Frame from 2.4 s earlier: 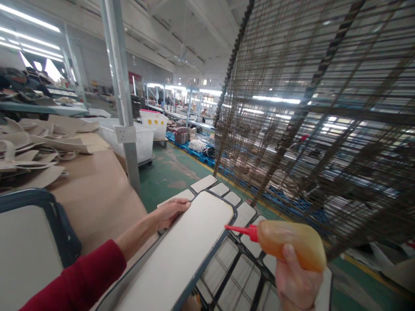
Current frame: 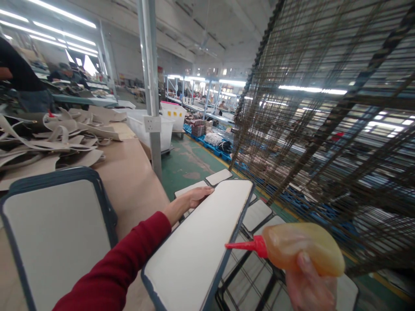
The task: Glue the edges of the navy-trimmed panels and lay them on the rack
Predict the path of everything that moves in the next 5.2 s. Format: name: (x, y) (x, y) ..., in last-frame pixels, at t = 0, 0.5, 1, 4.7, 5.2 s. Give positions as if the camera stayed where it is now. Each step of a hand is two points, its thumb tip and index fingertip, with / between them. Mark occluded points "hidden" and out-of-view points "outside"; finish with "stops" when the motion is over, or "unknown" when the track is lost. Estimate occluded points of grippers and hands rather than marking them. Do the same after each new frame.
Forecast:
glue squeeze bottle with red nozzle: (298, 248) (303, 254) (303, 260) (275, 247) (264, 250)
navy-trimmed white panel: (198, 242) (206, 235) (206, 230) (265, 218) (240, 219)
left hand: (217, 193)/(216, 192) (216, 188)/(219, 187) (216, 185)/(221, 184) (209, 215)/(205, 205) (248, 205)/(240, 202)
right hand: (299, 249)/(306, 239) (303, 255)/(309, 243) (304, 264)/(307, 247) (288, 252)/(273, 242) (278, 256)/(261, 248)

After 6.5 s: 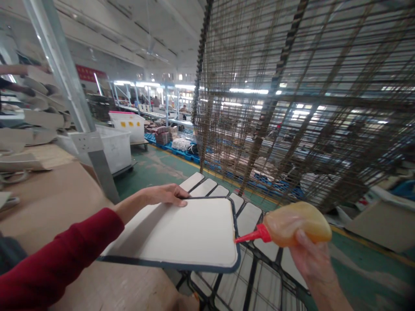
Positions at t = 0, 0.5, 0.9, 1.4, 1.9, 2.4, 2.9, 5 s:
glue squeeze bottle with red nozzle: (294, 225) (299, 233) (299, 236) (305, 244) (301, 239) (288, 237) (276, 237) (260, 259)
navy-trimmed white panel: (178, 232) (175, 236) (173, 235) (174, 239) (183, 244) (184, 242) (186, 243) (190, 232)
left hand: (186, 208)/(191, 200) (184, 211)/(191, 201) (185, 209)/(192, 212) (185, 208)/(191, 211) (188, 214)/(193, 218) (186, 217)/(191, 220) (186, 217)/(187, 221) (190, 204)/(187, 206)
right hand: (295, 228)/(299, 214) (298, 236)/(302, 212) (299, 240)/(307, 217) (298, 243)/(313, 235) (294, 237)/(312, 236) (281, 236)/(299, 233) (271, 237)/(287, 230) (252, 263)/(265, 244)

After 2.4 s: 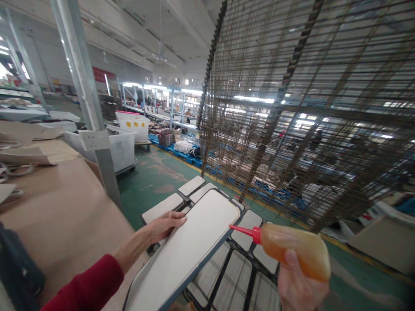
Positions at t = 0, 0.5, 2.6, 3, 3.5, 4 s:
glue squeeze bottle with red nozzle: (292, 248) (280, 248) (263, 269) (259, 261) (274, 231) (248, 260)
navy-trimmed white panel: (185, 247) (187, 248) (191, 237) (191, 224) (203, 245) (206, 247)
left hand: (188, 221)/(192, 224) (188, 221)/(189, 225) (192, 207)/(189, 210) (191, 200)/(184, 204) (205, 208)/(202, 215) (210, 221)/(208, 216)
right hand: (285, 247)/(303, 245) (275, 248)/(291, 241) (255, 273)/(268, 254) (261, 261)/(262, 246) (271, 230)/(285, 224) (248, 263)/(263, 249)

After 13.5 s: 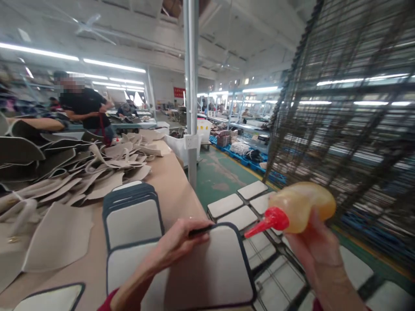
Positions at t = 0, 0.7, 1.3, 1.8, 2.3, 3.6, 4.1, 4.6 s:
glue squeeze bottle with red nozzle: (298, 207) (383, 243) (398, 259) (392, 261) outside (402, 289) (401, 292) (408, 295)
navy-trimmed white panel: (182, 272) (226, 274) (230, 285) (219, 281) (208, 272) (200, 275) (198, 264) (196, 258)
left hand: (210, 236)/(215, 233) outside outside (288, 305)/(303, 302) (266, 266)/(270, 258) (248, 239)/(252, 241) (243, 229)/(250, 230) (235, 217)/(241, 215)
right hand: (313, 204)/(295, 196) (408, 252)/(377, 228) outside/(364, 224) outside/(374, 241) outside/(414, 250) (413, 298)/(392, 246) (408, 298)/(387, 245) (385, 293)/(396, 272)

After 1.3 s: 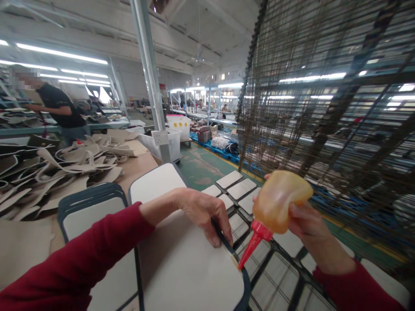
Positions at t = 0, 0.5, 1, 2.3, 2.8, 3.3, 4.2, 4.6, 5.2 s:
glue squeeze bottle with red nozzle: (280, 200) (279, 203) (290, 205) (283, 219) (285, 221) (294, 224) (276, 207) (264, 201) (256, 201)
navy-trimmed white panel: (182, 249) (173, 249) (164, 244) (159, 249) (158, 241) (158, 238) (177, 243) (175, 244) (169, 249)
left hand: (218, 261)/(236, 255) (210, 245)/(226, 243) (201, 224)/(211, 221) (194, 210)/(200, 212) (192, 204)/(201, 205) (189, 197)/(197, 195) (191, 191)/(192, 192) (189, 191)/(186, 192) (185, 190)/(182, 194)
right hand: (289, 202)/(271, 184) (286, 206)/(275, 194) (287, 209)/(293, 194) (282, 220)/(286, 195) (281, 222)/(286, 196) (282, 226)/(292, 212) (273, 206)/(284, 200) (261, 199)/(271, 195) (254, 199)/(262, 193)

